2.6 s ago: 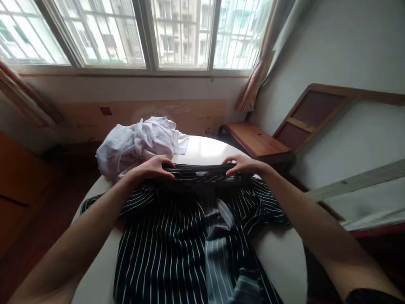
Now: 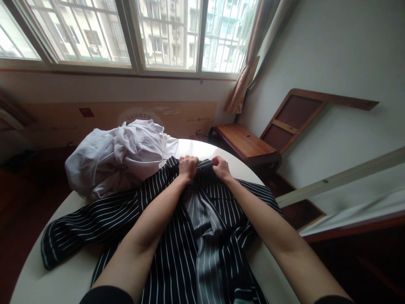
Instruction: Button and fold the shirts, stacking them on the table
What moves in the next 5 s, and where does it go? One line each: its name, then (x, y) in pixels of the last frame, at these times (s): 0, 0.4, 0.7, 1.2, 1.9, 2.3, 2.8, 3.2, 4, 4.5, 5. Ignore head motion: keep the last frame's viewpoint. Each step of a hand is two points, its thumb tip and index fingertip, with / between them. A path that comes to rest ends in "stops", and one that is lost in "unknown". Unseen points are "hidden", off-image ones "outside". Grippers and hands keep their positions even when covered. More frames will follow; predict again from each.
right hand: (212, 165)/(211, 162) (216, 166)/(215, 161) (206, 163)/(207, 162) (209, 155)/(208, 148) (199, 186)/(198, 173) (188, 173)/(193, 173) (190, 174)/(195, 173) (195, 168)/(194, 171) (198, 170)/(196, 170) (193, 176)/(190, 175) (193, 170)/(194, 171)

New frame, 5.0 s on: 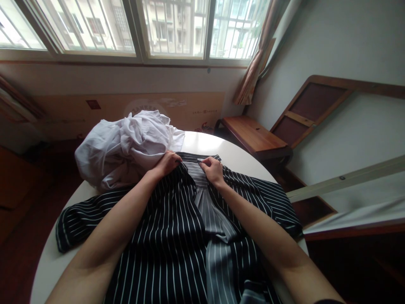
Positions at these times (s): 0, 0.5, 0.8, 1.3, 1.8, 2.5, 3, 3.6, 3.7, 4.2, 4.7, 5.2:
left hand: (180, 163)/(183, 163) (188, 163)/(189, 161) (189, 165)/(190, 163) (185, 165)/(190, 163) (183, 162)/(185, 162) (189, 163)/(191, 160) (190, 161)/(187, 159) (188, 161)/(186, 162) (187, 161)/(186, 162) (186, 163)/(186, 164) (186, 163)/(185, 164) (193, 162)/(191, 164)
right hand: (201, 163)/(201, 164) (195, 164)/(190, 161) (194, 165)/(191, 164) (196, 164)/(193, 164) (197, 169)/(195, 167) (196, 161)/(194, 161) (196, 161)/(194, 161) (195, 162)/(192, 161) (195, 162)/(192, 161) (194, 163)/(190, 162) (194, 164)/(191, 163) (196, 161)/(194, 161)

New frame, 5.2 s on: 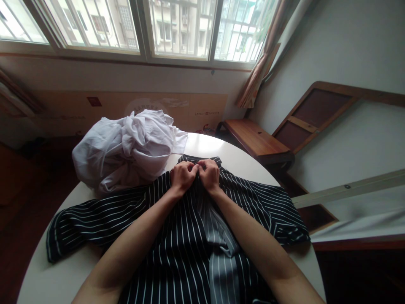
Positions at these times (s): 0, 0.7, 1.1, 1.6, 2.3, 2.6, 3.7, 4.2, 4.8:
black shirt with white stripes: (194, 231) (193, 233) (193, 232) (193, 233) (194, 237) (193, 239) stops
left hand: (197, 166)/(194, 167) (191, 165)/(194, 164) (194, 165)/(194, 164) (194, 182)/(193, 179) (195, 197)/(191, 180) (199, 201)/(197, 198) (198, 193)/(197, 196) (199, 194)/(199, 196) (197, 189)/(197, 191)
right hand: (200, 165)/(197, 165) (197, 166)/(196, 167) (198, 163)/(197, 165) (197, 184)/(199, 180) (210, 178)/(207, 180) (205, 195)/(206, 194) (206, 192)/(204, 191) (204, 196)/(201, 192) (212, 194)/(212, 186)

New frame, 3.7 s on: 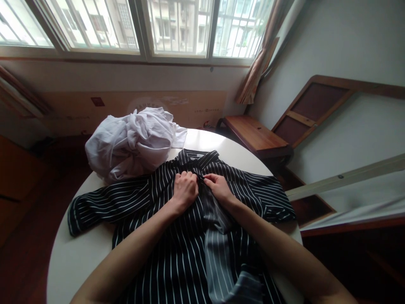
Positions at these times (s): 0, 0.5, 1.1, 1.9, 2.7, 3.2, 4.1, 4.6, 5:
left hand: (196, 181)/(195, 183) (197, 181)/(198, 183) (196, 177)/(195, 179) (188, 180)/(188, 181) (193, 181)/(195, 179) (197, 181)/(202, 174) (184, 175)/(188, 172) (194, 183)/(192, 182) (194, 179)/(192, 181)
right hand: (204, 179)/(201, 179) (201, 183)/(199, 180) (209, 181)/(209, 174) (207, 186)/(205, 182) (201, 191)/(199, 189) (199, 175)/(197, 177) (198, 176)/(198, 179) stops

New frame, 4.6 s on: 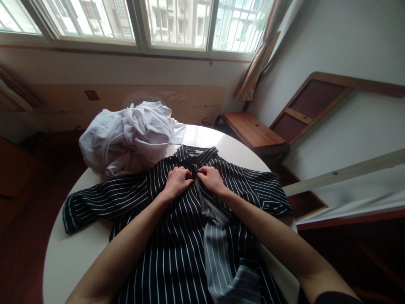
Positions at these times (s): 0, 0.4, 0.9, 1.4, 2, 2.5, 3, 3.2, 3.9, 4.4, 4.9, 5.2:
left hand: (192, 180)/(191, 178) (193, 175)/(191, 177) (192, 174)/(192, 175) (191, 175)/(192, 177) (192, 174)/(193, 176) (193, 172)/(194, 175) (191, 171)/(192, 174) (191, 170)/(192, 173) (190, 171)/(189, 172) (192, 196)/(192, 188) (191, 196)/(191, 190) (193, 198)/(193, 193)
right hand: (198, 174)/(196, 174) (196, 174)/(195, 173) (196, 175)/(194, 172) (196, 175)/(194, 173) (202, 175)/(194, 174) (196, 173)/(194, 173) (195, 173)/(194, 175) (196, 171)/(195, 174) (198, 171)/(197, 171) (205, 212)/(202, 200) (200, 212)/(203, 211) (194, 196)/(199, 195)

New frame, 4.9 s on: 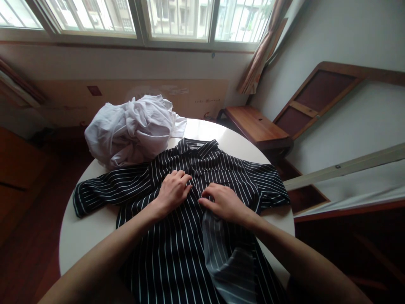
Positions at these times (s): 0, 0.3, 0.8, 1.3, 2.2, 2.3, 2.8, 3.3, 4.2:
left hand: (191, 185)/(191, 180) (193, 187)/(194, 183) (195, 190)/(197, 179) (192, 184)/(194, 183) (194, 182)/(193, 184) (196, 179)/(194, 181) (196, 177)/(198, 180) (196, 178)/(197, 181) (198, 174)/(197, 185)
right hand: (200, 200)/(202, 199) (195, 186)/(199, 185) (198, 189)/(202, 184) (208, 184)/(208, 184) (204, 177)/(204, 178) (204, 176)/(204, 177) (201, 177)/(200, 178) (201, 178)/(200, 178) (199, 179)/(198, 181)

